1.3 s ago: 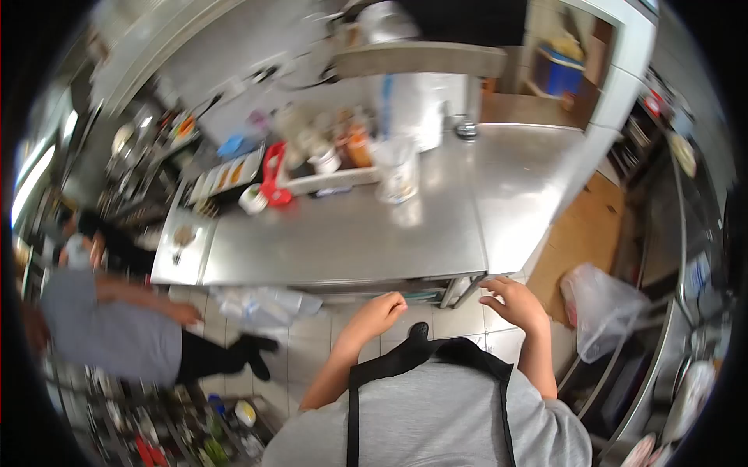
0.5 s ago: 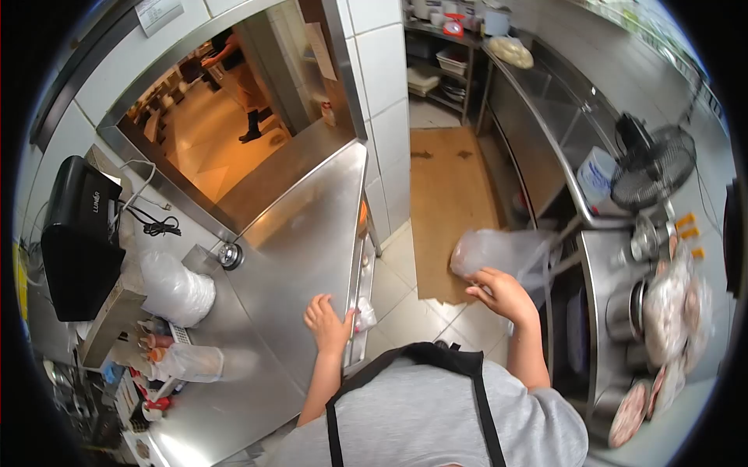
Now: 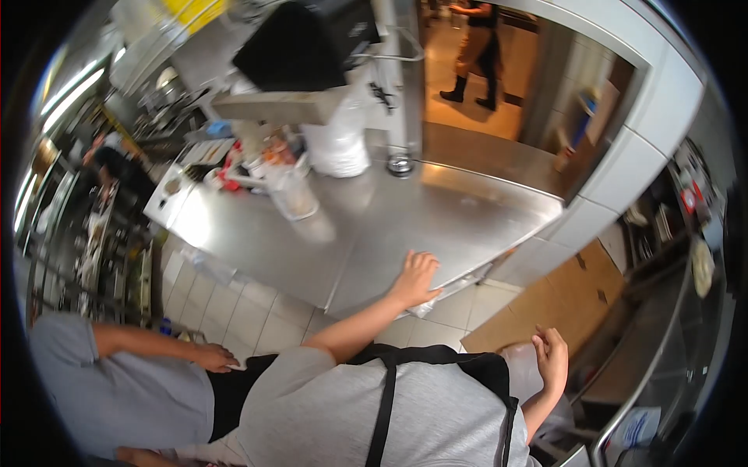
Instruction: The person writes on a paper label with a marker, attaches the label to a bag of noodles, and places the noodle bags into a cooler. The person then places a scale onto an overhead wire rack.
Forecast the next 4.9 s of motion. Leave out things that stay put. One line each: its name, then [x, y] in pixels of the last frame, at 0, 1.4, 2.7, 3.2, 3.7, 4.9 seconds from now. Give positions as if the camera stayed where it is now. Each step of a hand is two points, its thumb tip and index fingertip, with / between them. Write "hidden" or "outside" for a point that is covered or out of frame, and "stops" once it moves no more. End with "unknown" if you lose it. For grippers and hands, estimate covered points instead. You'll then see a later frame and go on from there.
white paper label: hidden [220, 49] [229, 204] [239, 229] [243, 224] [238, 222]
left hand: [441, 289]/[437, 264] [211, 38]/[209, 39] [225, 205]/[226, 201] [229, 241]/[237, 232] [238, 227]/[236, 214] [232, 226]/[233, 219]
right hand: [535, 338]/[540, 331] [184, 211]/[194, 189] [233, 203]/[230, 196] [245, 240]/[239, 235] [248, 224]/[253, 217] [246, 219]/[246, 213]

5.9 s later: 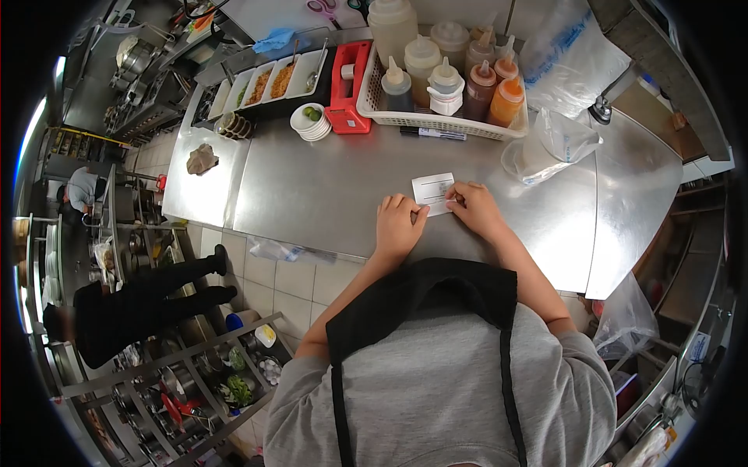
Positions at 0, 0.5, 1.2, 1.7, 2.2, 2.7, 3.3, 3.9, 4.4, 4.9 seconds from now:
white paper label: [434, 194] [434, 191] [439, 188] [438, 187] [433, 184] [429, 185] [421, 188] [427, 189] [421, 188] [419, 193]
marker with black cap: [434, 133] [434, 133] [434, 133] [434, 133] [434, 133] [434, 133] [434, 133] [434, 133] [442, 143] [467, 232]
left hand: [426, 208]/[415, 213] [426, 202]/[417, 208] [432, 217]/[433, 206] [431, 196]/[428, 196] [418, 183]/[414, 181] [413, 182]/[410, 180] [431, 220]/[425, 192] [444, 232]/[424, 193] [432, 220]/[404, 181] [447, 249]/[438, 236]
right hand: [450, 205]/[452, 200] [452, 200]/[451, 199] [462, 218]/[453, 206] [453, 193]/[455, 188] [443, 175]/[444, 173] [435, 173]/[438, 169] [424, 194]/[424, 174] [439, 197]/[436, 169] [453, 157]/[451, 145] [444, 248]/[449, 245]

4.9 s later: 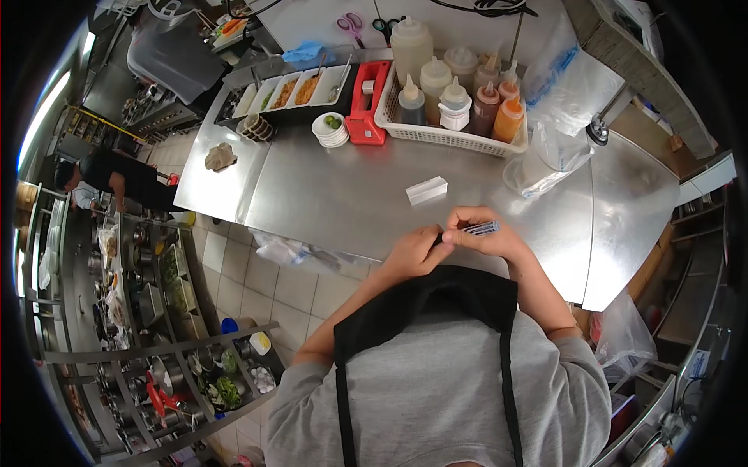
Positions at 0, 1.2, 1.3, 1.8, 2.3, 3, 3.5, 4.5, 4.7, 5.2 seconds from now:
marker with black cap: [469, 231] [456, 179] [459, 176] [451, 180] [458, 177] [450, 187] [454, 186] [463, 188] [461, 188] [454, 194]
left hand: [450, 247]/[442, 237] [418, 193]/[427, 194] [421, 195]/[428, 197] [430, 213]/[429, 206] [430, 217]/[432, 207] [431, 216]/[433, 209] [431, 216]/[433, 207] [431, 222]/[433, 215] [431, 221]/[431, 218] [431, 221]/[429, 220]
right hand: [447, 241]/[452, 240] [438, 193]/[435, 178] [441, 188]/[440, 174] [441, 185]/[439, 170] [436, 183]/[432, 182] [434, 193]/[435, 195] [438, 191]/[438, 192] [442, 194]/[441, 195] [441, 198]/[442, 198] [439, 206]/[441, 203]

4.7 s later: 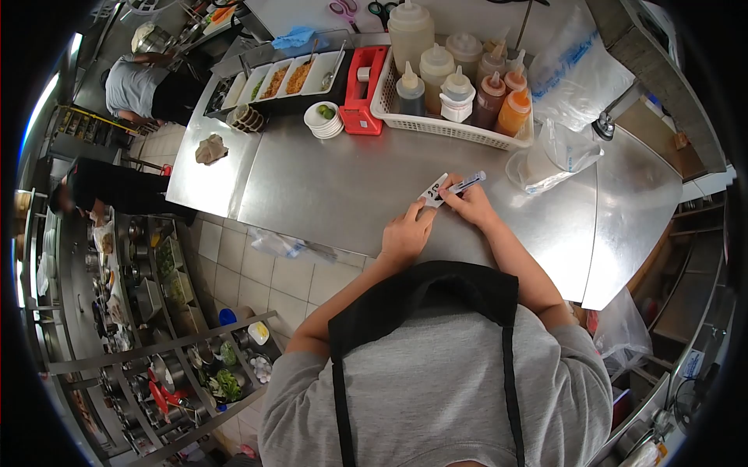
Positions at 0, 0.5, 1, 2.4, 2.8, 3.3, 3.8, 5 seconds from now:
marker with black cap: [463, 184] [455, 190] [457, 187] [458, 185] [461, 184] [467, 180] [466, 179] [420, 234]
left hand: [431, 218]/[431, 214] [431, 217]/[428, 217] [428, 220]/[428, 215] [429, 221]/[433, 212] [429, 220]/[434, 213] [430, 219]/[434, 212] [431, 219]/[435, 213] [417, 261]/[409, 214]
right hand: [442, 194]/[443, 193] [439, 202]/[442, 198] [437, 198]/[440, 199] [443, 196]/[445, 194] [445, 193]/[447, 193] [449, 187]/[451, 188] [452, 187]/[454, 188] [393, 251]/[398, 240]

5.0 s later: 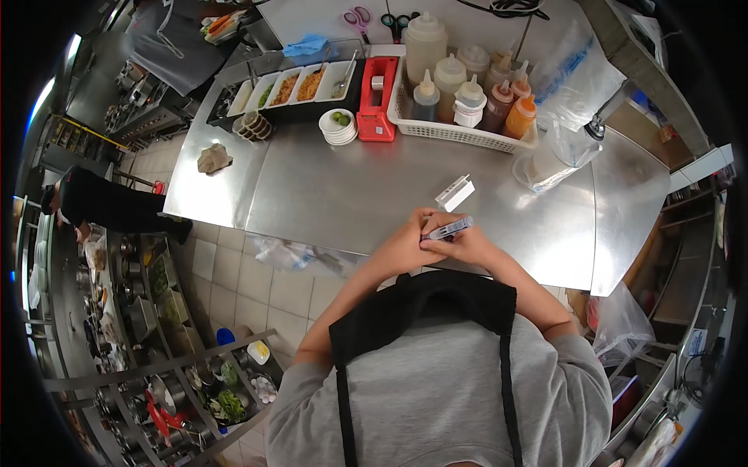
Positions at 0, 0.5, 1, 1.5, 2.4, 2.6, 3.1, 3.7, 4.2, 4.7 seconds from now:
white paper label: [455, 193] [455, 193] [455, 193] [479, 206] [658, 336] [671, 302] [698, 258] [719, 221] [721, 191] hidden
marker with black cap: [448, 230] [392, 70] [414, 53] hidden hidden hidden hidden hidden hidden hidden
left hand: [445, 257]/[433, 213] [411, 200]/[394, 172] [374, 242]/[376, 231] [479, 196]/[475, 178] [659, 333]/[659, 328] [672, 301]/[670, 300] [701, 253]/[700, 254] [720, 217]/[719, 217] [721, 187]/[720, 186] [722, 181]/[721, 180]
right hand: [424, 247]/[427, 237] [373, 71]/[383, 75] [411, 60]/[416, 46] [619, 238]/[617, 233] [663, 336]/[663, 332] [678, 307]/[677, 300] [701, 261]/[699, 259] [721, 223]/[720, 222] [721, 191]/[722, 188] unknown

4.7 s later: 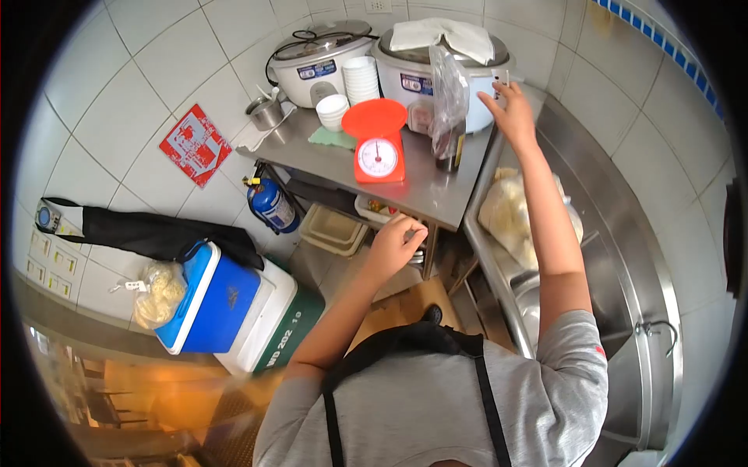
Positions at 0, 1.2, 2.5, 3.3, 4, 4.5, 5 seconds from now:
white paper label: [500, 82] [514, 147] hidden [441, 156] [448, 160] [432, 190] [430, 191]
empty clear plastic bag: hidden [459, 154] [469, 124] [455, 164] [460, 170] [450, 191] [446, 189]
left hand: [424, 233]/[421, 231] [436, 151]/[442, 145] [462, 149]/[457, 142] [488, 223]/[488, 214] [429, 213]/[435, 207] [351, 199]/[351, 199] [408, 191]/[412, 189]
right hand: [485, 96]/[494, 85] [501, 153]/[500, 154] [463, 168]/[464, 160] [442, 160]/[442, 151] [447, 155]/[447, 157] [434, 189]/[431, 186] [432, 185]/[436, 189]

